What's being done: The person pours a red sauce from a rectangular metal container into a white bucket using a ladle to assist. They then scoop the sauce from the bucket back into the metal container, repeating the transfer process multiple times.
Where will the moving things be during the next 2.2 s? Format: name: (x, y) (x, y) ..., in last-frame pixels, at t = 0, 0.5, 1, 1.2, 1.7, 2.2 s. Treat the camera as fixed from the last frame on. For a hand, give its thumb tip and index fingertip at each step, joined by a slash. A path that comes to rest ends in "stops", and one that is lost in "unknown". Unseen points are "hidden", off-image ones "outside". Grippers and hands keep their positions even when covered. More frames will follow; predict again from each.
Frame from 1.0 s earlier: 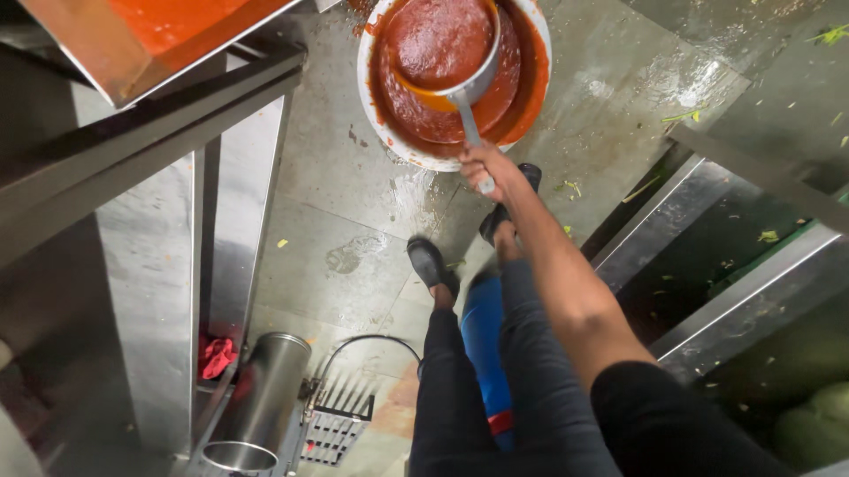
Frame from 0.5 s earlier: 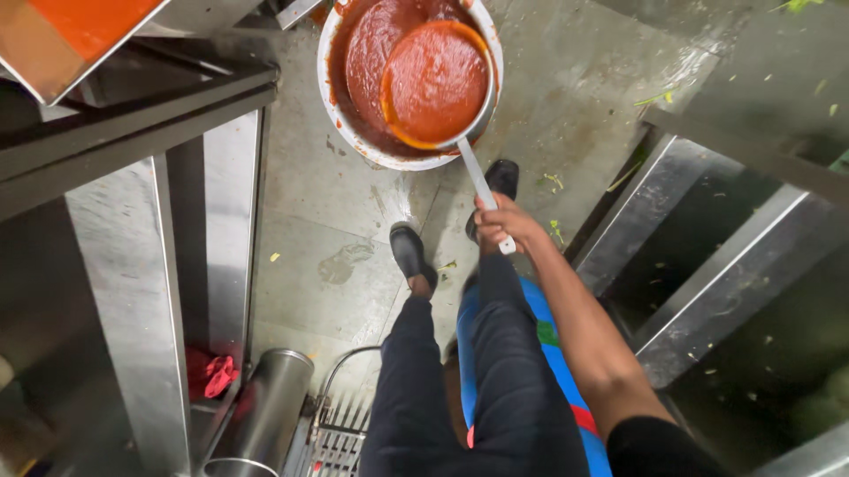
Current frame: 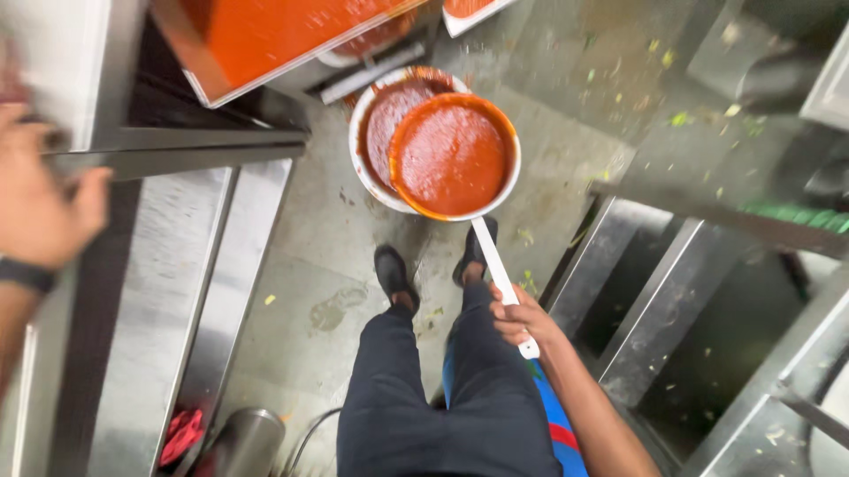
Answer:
long-handled metal ladle pot: (455, 158) (406, 5) outside outside outside outside
left hand: (99, 181)/(54, 153) (83, 178)/(36, 143) (77, 171)/(39, 139) (78, 168)/(41, 136) (81, 168)/(47, 139) (85, 167)/(50, 144)
right hand: (501, 314)/(500, 294) (487, 211)/(480, 205) (474, 60)/(480, 44) (478, 45)/(484, 26) (481, 32)/(487, 10) (466, 41)/(473, 29)

